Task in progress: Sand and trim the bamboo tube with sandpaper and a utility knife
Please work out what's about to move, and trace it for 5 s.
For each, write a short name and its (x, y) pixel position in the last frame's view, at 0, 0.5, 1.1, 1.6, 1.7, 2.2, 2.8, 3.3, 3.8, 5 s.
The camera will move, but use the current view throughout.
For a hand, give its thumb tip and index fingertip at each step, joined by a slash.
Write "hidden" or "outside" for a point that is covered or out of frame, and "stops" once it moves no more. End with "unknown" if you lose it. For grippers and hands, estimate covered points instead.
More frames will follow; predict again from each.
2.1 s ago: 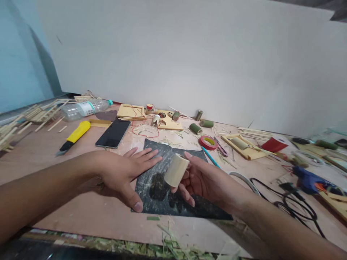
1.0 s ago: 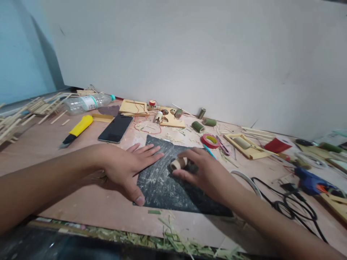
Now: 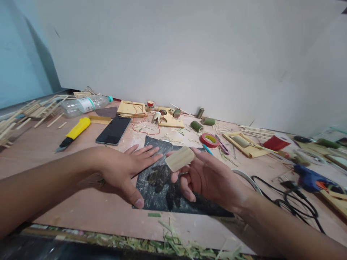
short pale bamboo tube: (180, 159) (188, 159) (185, 165) (200, 147) (204, 139) (203, 147) (222, 160) (246, 175) hidden hidden
black sandpaper sheet: (175, 180) (175, 180) (175, 180) (175, 180) (175, 180) (175, 180) (175, 180) (184, 175) hidden (190, 109)
left hand: (141, 208)/(160, 154) (142, 207)/(160, 155) (141, 208)/(161, 154) (141, 206)/(161, 153) (141, 207)/(161, 153) (141, 206)/(162, 154) (140, 207)/(161, 154) (149, 199)/(163, 148) (162, 135)/(162, 114) (158, 148)/(161, 137)
right hand: (190, 146)/(177, 171) (195, 145)/(179, 177) (192, 146)/(169, 162) (191, 144)/(198, 141) (198, 138)/(201, 134) (204, 139)/(204, 142) (201, 150)/(214, 158) (205, 160)/(218, 166) unknown

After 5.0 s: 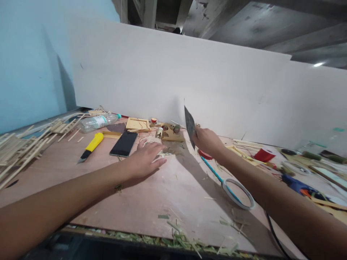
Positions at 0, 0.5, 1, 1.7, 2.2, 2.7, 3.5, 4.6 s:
short pale bamboo tube: hidden hidden hidden (225, 154) (225, 174) (220, 175) (210, 178) (211, 181)
black sandpaper sheet: (190, 126) (192, 127) (196, 127) (193, 132) (179, 167) (175, 176) stops
left hand: (165, 159)/(167, 150) (163, 162)/(166, 154) (162, 163)/(166, 156) (148, 146)/(153, 148) (141, 137)/(150, 135) (152, 142)/(155, 141) (157, 147)/(160, 145) (157, 148)/(160, 146)
right hand: (190, 139)/(192, 133) (192, 140)/(194, 134) (194, 141)/(196, 135) (205, 135)/(214, 144) (198, 160)/(204, 164) (199, 150)/(204, 155) (193, 160)/(193, 164) (193, 172)/(199, 169)

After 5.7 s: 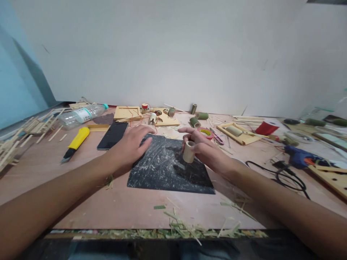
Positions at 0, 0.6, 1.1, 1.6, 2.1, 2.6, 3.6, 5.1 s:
short pale bamboo tube: (189, 152) hidden hidden (173, 126) (169, 124) (134, 161) (96, 171) (163, 142)
yellow utility knife: (76, 143) (76, 143) (76, 143) (76, 143) (76, 143) (76, 143) (76, 143) (191, 135)
left hand: (152, 139)/(156, 135) (151, 138)/(157, 133) (142, 125)/(148, 122) unknown
right hand: (189, 148)/(180, 133) (184, 110)/(186, 112) (186, 113)/(190, 110) (166, 111)/(168, 110) (180, 108)/(172, 115) (223, 159)/(221, 159) (90, 148)/(86, 141) (185, 139)/(195, 145)

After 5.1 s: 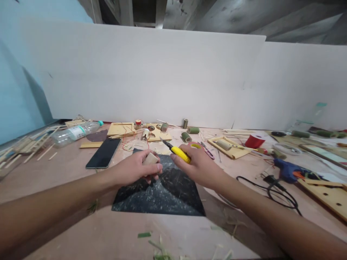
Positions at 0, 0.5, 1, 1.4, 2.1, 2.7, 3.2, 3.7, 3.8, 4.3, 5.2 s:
short pale bamboo tube: (151, 160) (156, 162) (158, 162) (157, 162) (158, 164) (157, 163) (156, 162) (157, 162) (157, 162) (157, 163) (155, 176)
yellow utility knife: (179, 152) (179, 162) (182, 160) (181, 165) (179, 172) (179, 170) (179, 167) (181, 165) (179, 170) (179, 170) (181, 163)
left hand: (166, 166)/(162, 163) (172, 167)/(165, 164) (169, 164)/(167, 160) (169, 167)/(166, 166) (173, 175)/(164, 166) (174, 169)/(165, 166) (174, 163)/(162, 170) (174, 171)/(164, 167) (175, 173)/(165, 166) (174, 170)/(164, 166) (168, 180)/(166, 173)
right hand: (174, 157)/(183, 163) (172, 164)/(184, 173) (174, 162)/(185, 170) (172, 167)/(186, 175) (172, 176)/(186, 180) (171, 173)/(185, 177) (172, 169)/(184, 176) (173, 170)/(187, 174) (172, 173)/(186, 177) (171, 173)/(186, 178) (173, 164)/(189, 172)

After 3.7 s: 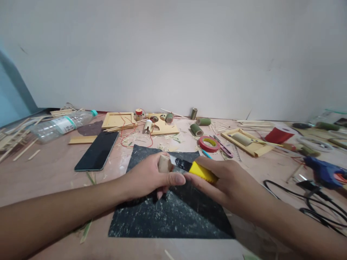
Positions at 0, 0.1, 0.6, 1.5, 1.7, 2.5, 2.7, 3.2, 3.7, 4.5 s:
short pale bamboo tube: (164, 165) (165, 166) (164, 166) (165, 191) (158, 184) (158, 199) (156, 198) (156, 195) (151, 193) (154, 191)
yellow utility knife: (198, 170) (195, 177) (196, 177) (203, 170) (203, 170) (201, 189) (201, 195) (191, 203) (189, 199) (191, 200)
left hand: (191, 180)/(173, 171) (193, 185)/(175, 169) (189, 178)/(173, 170) (186, 200)/(180, 185) (178, 197)/(175, 185) (186, 211)/(178, 199) (186, 208)/(172, 203) (190, 216)/(165, 200) (180, 189)/(163, 202) (188, 198)/(166, 195)
right hand: (187, 176)/(205, 182) (186, 181)/(204, 186) (185, 181)/(204, 187) (191, 172)/(213, 184) (192, 174)/(211, 186) (190, 195)/(207, 201) (188, 205)/(208, 210) (184, 214)/(196, 215) (183, 204)/(184, 197) (182, 208)/(193, 211)

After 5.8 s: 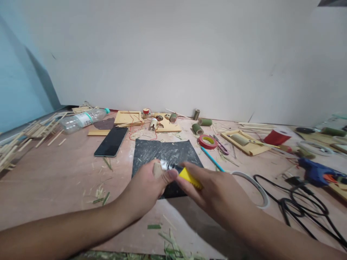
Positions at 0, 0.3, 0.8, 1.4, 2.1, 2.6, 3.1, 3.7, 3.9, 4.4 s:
short pale bamboo tube: (157, 170) (158, 170) (156, 170) (157, 167) (158, 181) (132, 212) (131, 220) (135, 216) (135, 214) (129, 213)
yellow utility knife: (187, 176) (191, 168) (186, 179) (188, 169) (191, 170) (177, 211) (170, 224) (170, 227) (171, 225) (175, 215)
left hand: (179, 170)/(165, 178) (179, 173)/(165, 174) (180, 174)/(163, 174) (179, 166)/(163, 172) (170, 171)/(169, 175) (141, 217)/(148, 194) (158, 252)/(149, 210) (161, 224)/(148, 209) (161, 221)/(147, 208) (158, 226)/(144, 214)
right hand: (177, 177)/(184, 175) (181, 171)/(186, 173) (177, 182)/(178, 173) (178, 171)/(187, 177) (184, 177)/(189, 169) (177, 219)/(169, 204) (169, 233)/(162, 208) (169, 236)/(160, 206) (168, 235)/(162, 203) (172, 224)/(169, 194)

